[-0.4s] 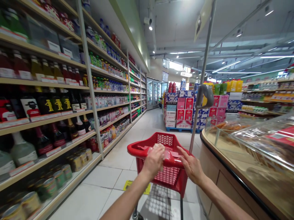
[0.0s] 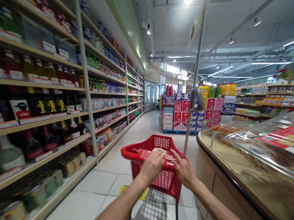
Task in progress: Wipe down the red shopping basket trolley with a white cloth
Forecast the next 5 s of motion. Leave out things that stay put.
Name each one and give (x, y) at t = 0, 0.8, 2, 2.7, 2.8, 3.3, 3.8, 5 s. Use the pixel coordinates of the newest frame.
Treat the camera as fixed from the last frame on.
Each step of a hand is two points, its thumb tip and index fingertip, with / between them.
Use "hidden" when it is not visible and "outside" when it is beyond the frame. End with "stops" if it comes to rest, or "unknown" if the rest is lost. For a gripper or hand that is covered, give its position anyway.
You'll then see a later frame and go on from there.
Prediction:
white cloth: (160, 152) (165, 156) (146, 152) (148, 152) (162, 155) (157, 154) (160, 154) (144, 153)
left hand: (159, 160)/(163, 154) (162, 167)/(168, 160) (155, 159)/(158, 152) (152, 157)/(155, 150) (158, 161)/(162, 154) (160, 160)/(164, 154) (157, 161)/(162, 154) (149, 155)/(153, 151)
right hand: (175, 161)/(171, 149) (179, 154)/(177, 143) (176, 155)/(176, 145) (173, 159)/(172, 148) (173, 159)/(172, 148) (174, 160)/(173, 149) (173, 158)/(172, 148) (170, 157)/(170, 146)

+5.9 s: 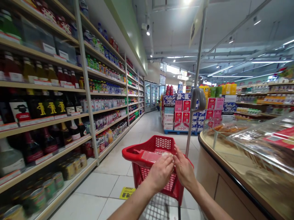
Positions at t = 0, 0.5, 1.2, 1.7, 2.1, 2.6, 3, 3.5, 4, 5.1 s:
red shopping basket trolley: (158, 166) (160, 165) (157, 171) (147, 174) (148, 173) (150, 175) (153, 176) (158, 175) (162, 175) (160, 173)
white cloth: (167, 156) (144, 154) (149, 178) (161, 174) (164, 172) (176, 174) (149, 173) (131, 171) (145, 171) (210, 158)
left hand: (165, 166)/(171, 159) (148, 155)/(151, 150) (150, 176)/(153, 170) (161, 178)/(164, 172) (164, 176)/(167, 168) (170, 183)/(173, 173) (148, 179)/(153, 168) (127, 180)/(134, 170) (141, 167)/(144, 161) (139, 188)/(143, 173)
right hand: (174, 155)/(174, 144) (173, 159)/(172, 148) (181, 157)/(177, 155) (179, 160)/(174, 156) (185, 161)/(180, 155) (189, 168)/(184, 163) (178, 175)/(175, 168) (187, 179)/(182, 170) (188, 176)/(183, 169) (210, 161)/(209, 159)

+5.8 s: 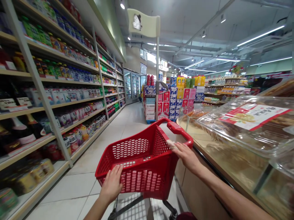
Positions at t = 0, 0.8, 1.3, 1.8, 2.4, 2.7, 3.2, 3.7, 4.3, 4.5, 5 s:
red shopping basket trolley: (141, 161) (140, 162) (140, 160) (142, 162) (142, 163) (142, 162) (142, 162) (132, 161) (132, 161) (132, 161) (129, 147)
white cloth: (171, 144) (184, 138) (184, 143) (181, 139) (172, 169) (171, 163) (152, 176) (127, 188) (114, 182) (118, 173) (129, 164)
left hand: (117, 183)/(122, 166) (116, 184)/(122, 166) (120, 183)/(123, 166) (118, 185)/(123, 166) (118, 187)/(124, 167) (118, 187)/(124, 167) (116, 189)/(123, 169) (123, 190)/(127, 186) (118, 180)/(119, 177) (121, 174)/(122, 172) (112, 169)/(119, 163)
right hand: (181, 153)/(172, 151) (187, 149)/(181, 140) (190, 146)/(180, 141) (186, 151)/(177, 145) (183, 172)/(172, 168) (181, 169)/(171, 165) (154, 185)/(149, 178) (130, 184)/(131, 179) (118, 192)/(121, 175) (124, 185)/(117, 175) (129, 169)/(128, 161)

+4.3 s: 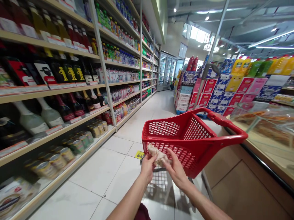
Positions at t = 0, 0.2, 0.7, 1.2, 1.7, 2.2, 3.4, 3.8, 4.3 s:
red shopping basket trolley: (181, 141) (181, 141) (175, 131) (176, 143) (180, 155) (184, 159) (184, 153) stops
white cloth: (158, 156) (160, 150) (168, 145) (150, 158) (159, 183) (173, 174) (217, 149) (245, 136) (222, 142)
left hand: (161, 155)/(160, 153) (163, 152)/(162, 150) (152, 144)/(157, 141) (145, 149)/(150, 153) (141, 152)/(144, 159) (159, 161)/(161, 156) (166, 162)/(168, 152) (166, 160)/(169, 153) (167, 160)/(170, 153)
right hand: (162, 165)/(164, 152) (165, 161)/(160, 151) (168, 150)/(167, 142) (154, 166)/(148, 162) (155, 182)/(152, 181) (178, 179)/(170, 172) (226, 168)/(217, 157) (246, 151)/(238, 140) (237, 151)/(224, 142)

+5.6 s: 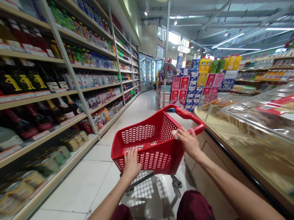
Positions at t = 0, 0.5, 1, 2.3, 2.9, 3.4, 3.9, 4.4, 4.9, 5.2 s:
white cloth: (175, 134) (192, 128) (189, 129) (184, 140) (157, 164) (124, 154) (131, 169) (168, 135) (186, 125) (187, 125)
left hand: (136, 164)/(137, 150) (137, 162)/(137, 149) (136, 161)/(137, 147) (136, 160)/(138, 146) (134, 163)/(138, 147) (111, 171)/(114, 154) (113, 166)/(117, 150) (130, 162)/(135, 146) (136, 161)/(140, 147) (141, 162)/(144, 146)
right hand: (180, 139)/(173, 135) (195, 133)/(188, 128) (198, 135)/(189, 129) (190, 152)/(183, 144) (161, 163)/(154, 160) (130, 165)/(123, 161) (131, 171)/(126, 169) (169, 143)/(162, 138) (187, 132)/(181, 128) (190, 130)/(184, 126)

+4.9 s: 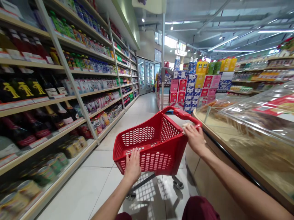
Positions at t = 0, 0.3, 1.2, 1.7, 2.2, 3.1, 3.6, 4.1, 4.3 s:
white cloth: (185, 127) (187, 127) (178, 130) (165, 140) (172, 135) (177, 132) (158, 144) (151, 153) (152, 153)
left hand: (136, 166)/(140, 151) (141, 167)/(144, 150) (142, 168)/(145, 150) (143, 169)/(145, 151) (142, 170)/(145, 152) (140, 169)/(145, 152) (145, 163)/(148, 147) (148, 152)/(151, 147) (150, 153)/(152, 146)
right hand: (187, 134)/(181, 130) (189, 132)/(183, 128) (180, 140)/(174, 134) (174, 144)/(166, 139) (175, 142)/(168, 137) (186, 137)/(179, 133) (162, 149)/(159, 138) (173, 143)/(168, 138) (169, 147)/(166, 140)

